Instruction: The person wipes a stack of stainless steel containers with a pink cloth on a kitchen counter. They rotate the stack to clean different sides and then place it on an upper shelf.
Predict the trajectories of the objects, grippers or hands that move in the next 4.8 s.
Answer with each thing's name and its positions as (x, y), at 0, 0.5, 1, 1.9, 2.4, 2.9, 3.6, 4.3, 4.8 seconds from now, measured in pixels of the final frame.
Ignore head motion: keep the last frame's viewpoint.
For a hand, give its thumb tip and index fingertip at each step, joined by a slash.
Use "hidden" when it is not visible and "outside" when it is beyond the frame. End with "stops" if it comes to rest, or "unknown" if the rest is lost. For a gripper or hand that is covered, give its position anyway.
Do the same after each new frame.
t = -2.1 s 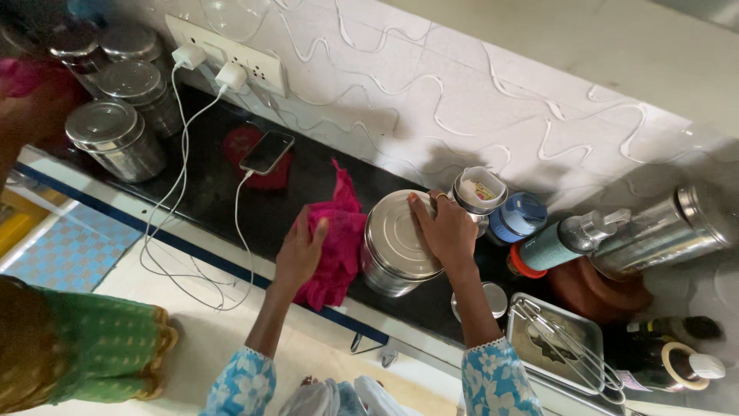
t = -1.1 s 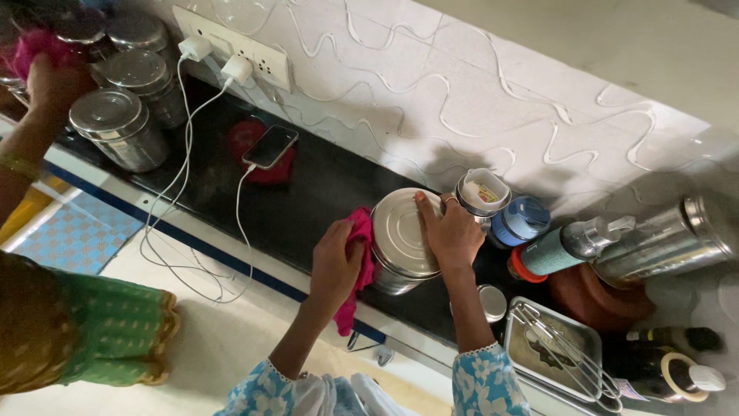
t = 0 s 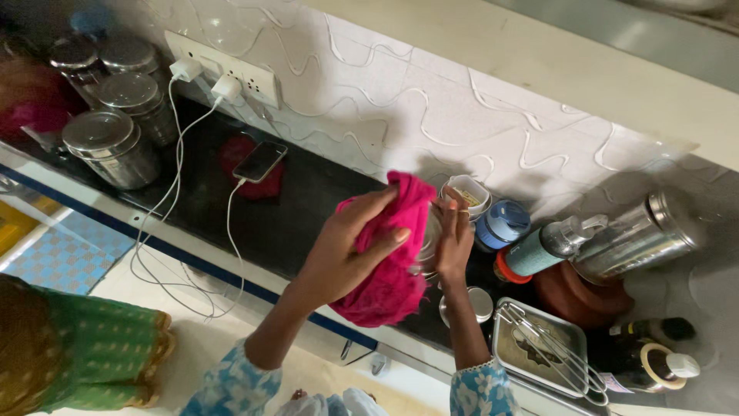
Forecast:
pink cloth: (385, 257) (385, 261) (389, 267) (325, 258) (392, 247) (376, 216) (303, 264) (379, 264) (386, 242)
large lidded stainless steel container: (413, 248) (417, 241) (405, 234) (405, 257) (416, 258) (403, 257) (401, 262) (398, 269) (400, 273)
left hand: (392, 243)/(389, 204) (416, 208)/(405, 192) (376, 220)/(368, 212) (317, 247)/(316, 228) (390, 264)/(367, 224) (368, 220)/(366, 205) (285, 256)/(268, 245) (397, 300)/(383, 263) (424, 236)/(417, 203)
right hand: (452, 203)/(448, 189) (468, 205)/(445, 195) (408, 209)/(426, 198) (405, 200)/(411, 208) (402, 200)/(420, 219) (406, 193)/(423, 215) (407, 204)/(422, 225) (415, 205)/(427, 226) (472, 200)/(441, 205)

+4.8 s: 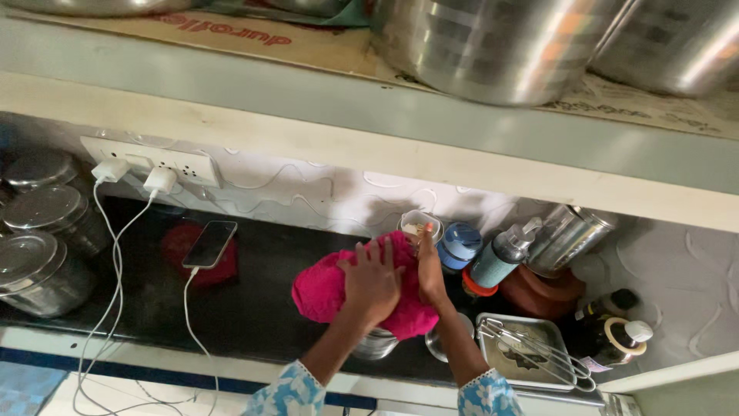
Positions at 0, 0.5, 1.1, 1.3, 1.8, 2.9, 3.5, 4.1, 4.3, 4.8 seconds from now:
pink cloth: (364, 287) (374, 306) (328, 339) (304, 293) (389, 291) (370, 316) (353, 337) (328, 329) (356, 331) (349, 338)
large lidded stainless steel container: (383, 312) (395, 296) (378, 296) (381, 298) (381, 302) (383, 295) (389, 314) (375, 320) (383, 317) (388, 308)
left hand: (398, 271)/(383, 242) (379, 275)/(373, 249) (324, 319)/(316, 303) (291, 285)/(292, 268) (417, 314)/(413, 284) (393, 328)/(379, 319) (334, 305)/(338, 305) (314, 305)/(306, 285) (346, 303)/(340, 285) (329, 304)/(339, 299)
right hand: (430, 227)/(403, 237) (419, 232)/(394, 246) (396, 244)/(392, 243) (406, 235)/(393, 243) (427, 229)/(396, 241) (393, 250)/(391, 246) (376, 268)/(372, 262) (357, 271)/(366, 273) (362, 266)/(361, 259) (368, 255)/(392, 258)

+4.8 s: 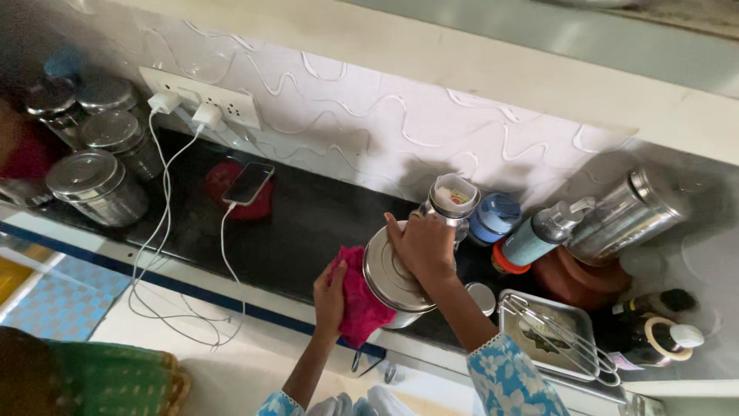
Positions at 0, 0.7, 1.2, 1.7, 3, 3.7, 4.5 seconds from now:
pink cloth: (359, 297) (390, 276) (343, 305) (349, 316) (359, 307) (361, 315) (393, 318)
large lidded stainless steel container: (402, 274) (413, 288) (403, 281) (403, 287) (385, 311) (390, 304) (380, 292)
left hand: (343, 261)/(355, 258) (397, 246)/(390, 221) (364, 269)/(377, 262) (369, 281)/(376, 269) (371, 305)/(369, 278) (361, 296)/(354, 279) (427, 352)/(426, 326)
right hand: (388, 218)/(414, 224) (406, 235)/(400, 230) (407, 220)/(404, 220) (408, 253)/(429, 234) (417, 251)/(421, 240) (410, 247)/(413, 247) (414, 249)/(397, 248)

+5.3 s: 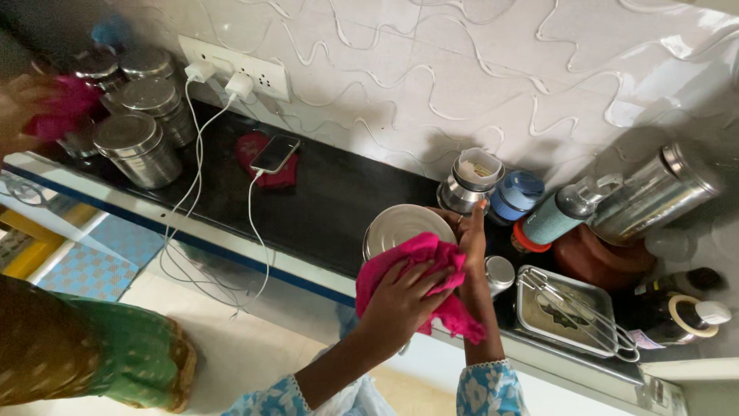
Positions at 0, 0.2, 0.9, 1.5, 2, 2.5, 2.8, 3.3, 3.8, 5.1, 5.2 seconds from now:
pink cloth: (413, 277) (399, 286) (376, 240) (356, 269) (395, 271) (382, 267) (373, 271) (385, 279) (393, 239) (391, 216) (383, 214)
left hand: (432, 308)/(447, 287) (405, 322)/(417, 305) (396, 274)/(378, 245) (360, 264)/(355, 257) (400, 290)/(383, 270) (380, 284)/(364, 253) (374, 284)/(359, 256) (382, 297)/(369, 266) (428, 251)/(424, 227) (395, 202)/(393, 195) (379, 201)/(382, 195)
right hand: (484, 200)/(426, 208) (477, 197)/(425, 205) (439, 208)/(429, 206) (439, 207)/(436, 205) (439, 208)/(435, 205) (433, 207)/(430, 206) (430, 212)/(424, 211) (428, 213)/(422, 212) (441, 208)/(422, 198) (436, 235)/(452, 217) (436, 226)/(454, 209)

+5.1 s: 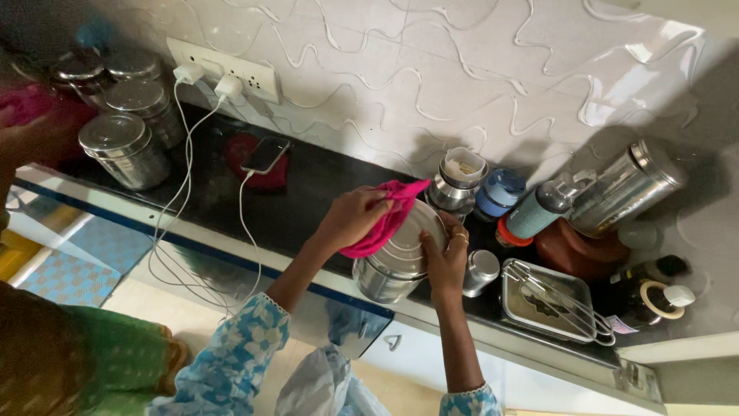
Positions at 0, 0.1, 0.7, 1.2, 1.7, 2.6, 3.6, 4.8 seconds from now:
pink cloth: (385, 217) (377, 216) (395, 216) (356, 261) (360, 258) (392, 220) (364, 270) (364, 252)
left hand: (389, 204)/(386, 197) (373, 203)/(375, 198) (399, 213)/(393, 196) (356, 241)/(356, 241) (362, 230)/(359, 236) (431, 237)/(425, 221) (355, 247)/(359, 245) (355, 237)/(357, 233)
right hand: (426, 235)/(442, 219) (427, 227)/(443, 210) (424, 228)/(437, 207) (425, 219)/(433, 200) (409, 217)/(434, 227) (465, 220)/(445, 211) (439, 219)/(439, 203) (405, 247)/(415, 211)

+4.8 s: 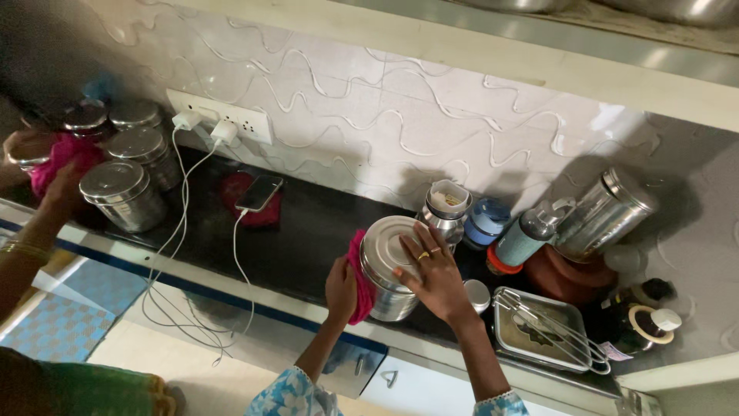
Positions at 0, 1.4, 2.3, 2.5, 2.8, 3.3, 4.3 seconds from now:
pink cloth: (359, 277) (347, 270) (355, 273) (348, 277) (354, 268) (347, 257) (363, 250)
large lidded stainless steel container: (396, 266) (380, 254) (386, 257) (384, 264) (389, 261) (382, 255) (403, 257)
left hand: (349, 263)/(351, 258) (338, 254)/(334, 249) (349, 264)/(349, 253) (348, 247)/(352, 244) (346, 260)/(348, 248) (339, 245)/(339, 235) (367, 258)/(364, 247)
right hand: (395, 270)/(403, 234) (373, 236)/(415, 213) (398, 230)/(412, 205) (400, 237)/(418, 226) (401, 231)/(409, 219) (411, 239)/(425, 224) (393, 288)/(412, 226)

